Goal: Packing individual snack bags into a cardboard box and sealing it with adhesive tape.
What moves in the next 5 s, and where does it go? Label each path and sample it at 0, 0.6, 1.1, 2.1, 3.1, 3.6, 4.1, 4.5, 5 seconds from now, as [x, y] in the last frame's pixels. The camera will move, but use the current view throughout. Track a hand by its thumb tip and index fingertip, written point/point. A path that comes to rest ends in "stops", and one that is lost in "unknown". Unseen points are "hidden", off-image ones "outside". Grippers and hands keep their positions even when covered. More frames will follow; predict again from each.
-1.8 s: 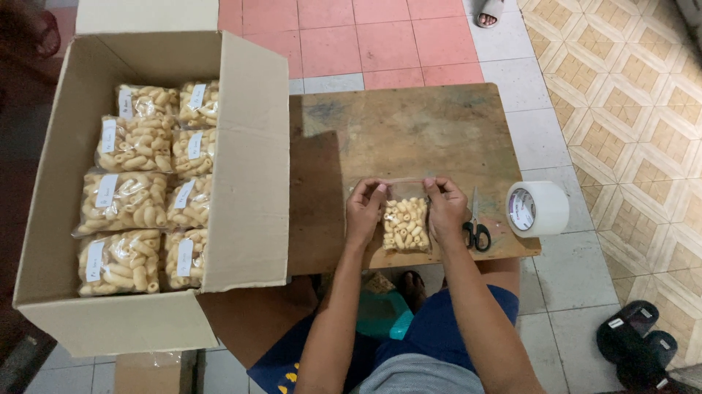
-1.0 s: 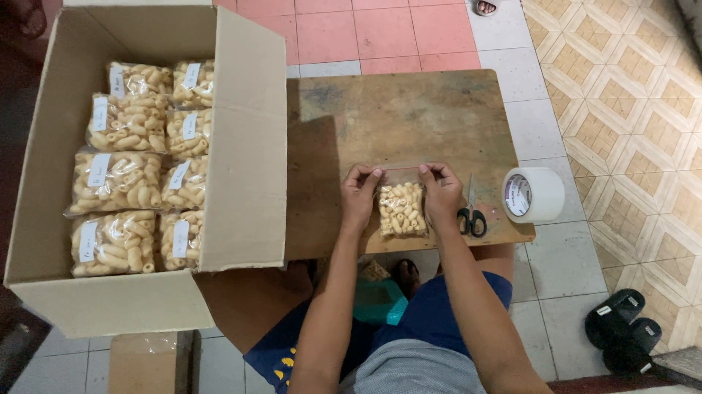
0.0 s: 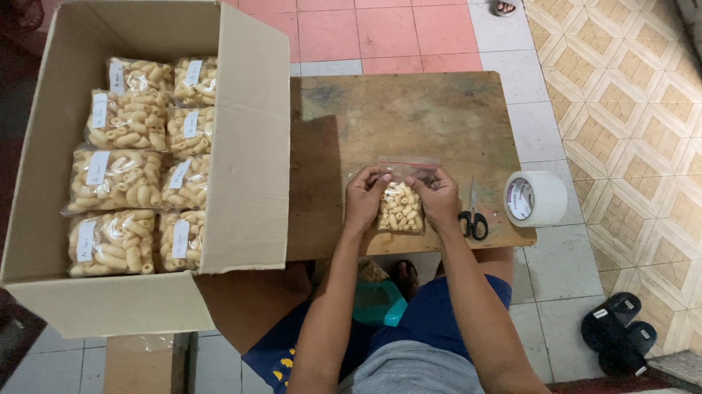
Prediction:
clear snack bag with white label: [400, 204] [405, 204] [406, 210] [396, 182] [426, 183] [413, 182] [413, 190] [373, 146] [136, 72]
left hand: [389, 177]/[389, 170] [397, 185]/[397, 174] [398, 187]/[404, 183] [390, 184]/[391, 170] [384, 178]/[394, 166] [418, 212]/[395, 167] [399, 208]/[399, 166] [359, 191]/[331, 129] [69, 173]/[7, 140]
right hand: [406, 178]/[417, 170] [413, 177]/[425, 168] [410, 185]/[408, 167] [394, 197]/[391, 188] [436, 185]/[430, 172] [422, 198]/[437, 170] [420, 203]/[433, 162] [406, 160]/[439, 91] [173, 67]/[136, 5]

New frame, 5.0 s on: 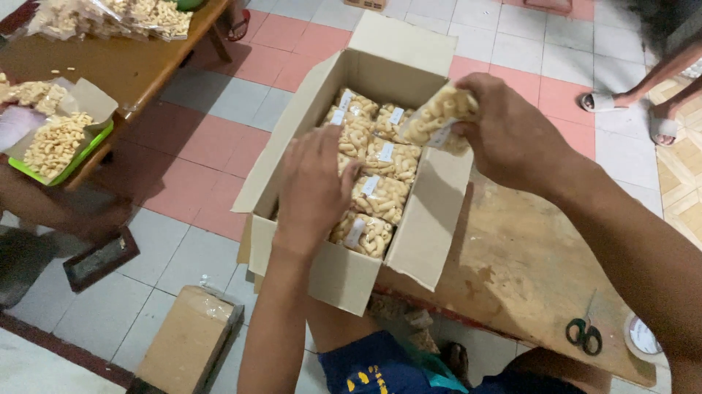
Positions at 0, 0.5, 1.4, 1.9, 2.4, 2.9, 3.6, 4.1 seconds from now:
clear snack bag with white label: [441, 117] [355, 85] [347, 91] [361, 91] [346, 91] [347, 99] [354, 88] [354, 88]
left hand: [358, 161]/[342, 130] [298, 169]/[285, 136] [294, 164]/[285, 133] [292, 168]/[286, 135] [290, 173]/[285, 132] stops
right hand: [464, 122]/[467, 81] [369, 80]/[355, 59] [377, 120]/[350, 90] [385, 166]/[374, 137] [355, 111]/[341, 89] [360, 111]/[341, 94] [319, 145]/[330, 107] [302, 170]/[315, 122]

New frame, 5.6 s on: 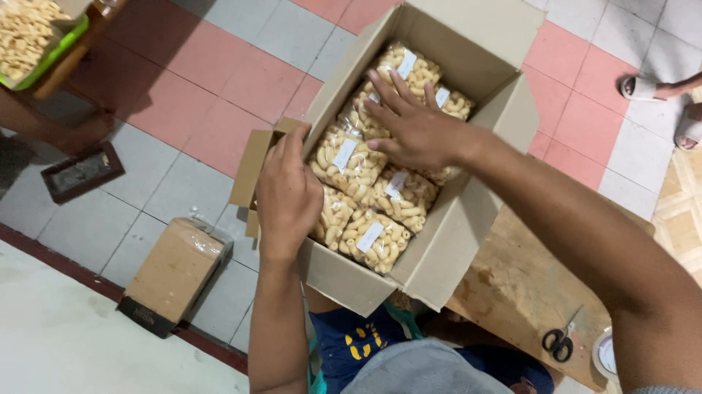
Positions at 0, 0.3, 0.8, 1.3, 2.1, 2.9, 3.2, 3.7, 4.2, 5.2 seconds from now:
right hand: [364, 147]/[360, 97] [423, 99]/[430, 82] [447, 123]/[449, 102] [448, 107]/[470, 110] [441, 102]/[446, 98] [430, 158]/[434, 128] [425, 173]/[430, 134] [412, 197]/[412, 158] [403, 188]/[409, 187] [390, 234]/[366, 219]

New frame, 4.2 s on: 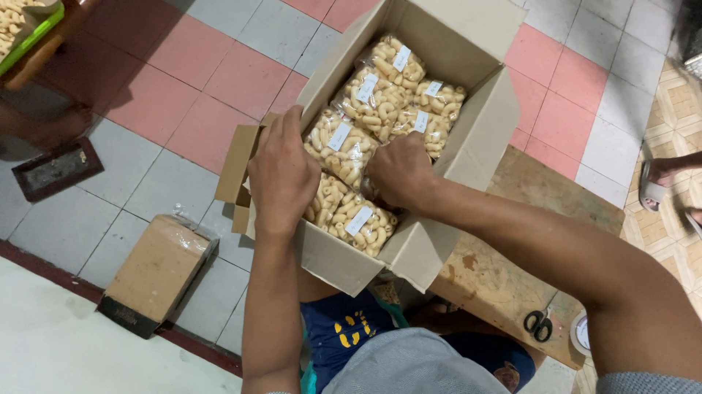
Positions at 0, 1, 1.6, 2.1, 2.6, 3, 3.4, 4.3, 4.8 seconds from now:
large cardboard box with red print and barcode: [384, 142] [384, 142] [385, 149] [432, 205] [502, 231] [501, 235] [486, 233] [524, 246] [517, 246]
left hand: [293, 155]/[299, 110] [296, 157]/[302, 108] [304, 137]/[293, 132] [379, 156]/[377, 148] [502, 144]/[503, 134] [360, 281]/[362, 301] [328, 265]/[307, 276] [416, 283]/[397, 213] [451, 274]/[454, 238]
right hand: [392, 176]/[398, 175] [380, 214]/[357, 200] [434, 212]/[434, 182] [416, 302]/[448, 280] [470, 309]/[498, 297] [662, 308]/[692, 312] [617, 294]/[601, 286] [613, 313]/[591, 306] [605, 314]/[582, 308]

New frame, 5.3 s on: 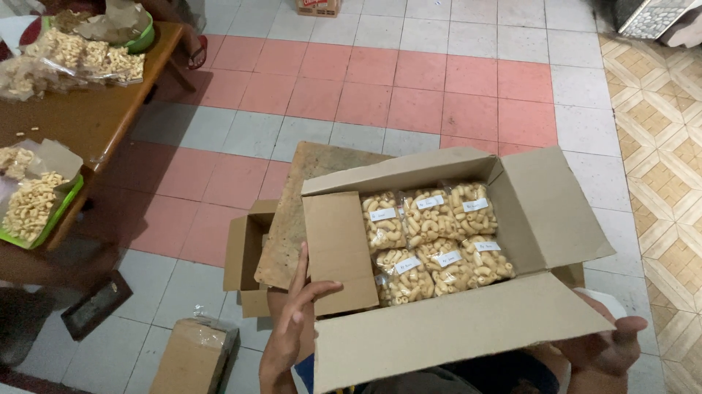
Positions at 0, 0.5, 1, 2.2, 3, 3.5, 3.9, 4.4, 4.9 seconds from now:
left hand: [299, 308]/[342, 283] [316, 342]/[344, 289] [314, 318]/[315, 255] [297, 228]/[281, 215] [299, 176]/[296, 161] [306, 177]/[300, 162] [298, 186]/[303, 179] [314, 237]/[318, 207] [325, 240]/[328, 216]
right hand: [639, 320]/[563, 292] [616, 308]/[551, 287] [626, 303]/[580, 301] [500, 291]/[497, 255] [540, 279]/[528, 261] [543, 318]/[545, 282] [549, 266]/[538, 272] [551, 271]/[543, 262] [547, 269]/[550, 247]

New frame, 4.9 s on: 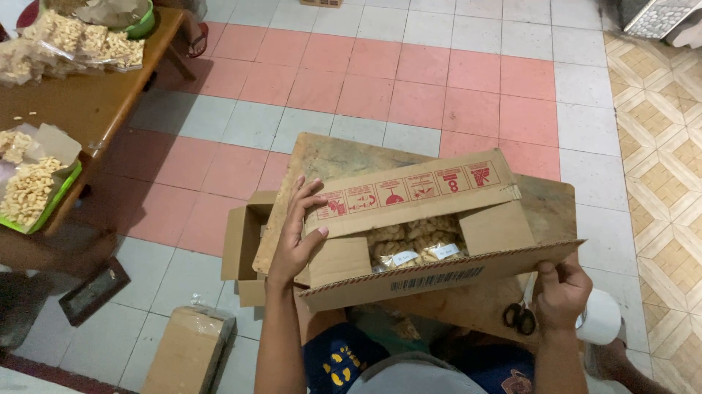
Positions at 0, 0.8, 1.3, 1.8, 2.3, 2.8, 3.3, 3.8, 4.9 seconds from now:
large cardboard box with red print and barcode: [415, 232] [407, 226] [413, 224] [410, 228] [412, 223] [413, 227] [405, 223] [362, 214] [389, 219]
roll of clear adhesive tape: [599, 316] [599, 316] [599, 316] [599, 316] [599, 316] [599, 310] [610, 314] [618, 323] [653, 347]
left hand: [326, 227]/[329, 203] [353, 250]/[328, 208] [423, 300]/[384, 220] [385, 263]/[341, 203] [394, 241]/[384, 208] [410, 259]/[401, 222] [372, 306]/[390, 224] [315, 289]/[318, 212] [553, 337]/[553, 303]
right hand: [545, 260]/[548, 240] [506, 224]/[490, 206] [467, 204]/[479, 156] [403, 233]/[398, 180] [516, 224]/[518, 174] [615, 303]/[644, 297] [598, 321]/[639, 311] [606, 326]/[649, 324] [647, 365]/outside

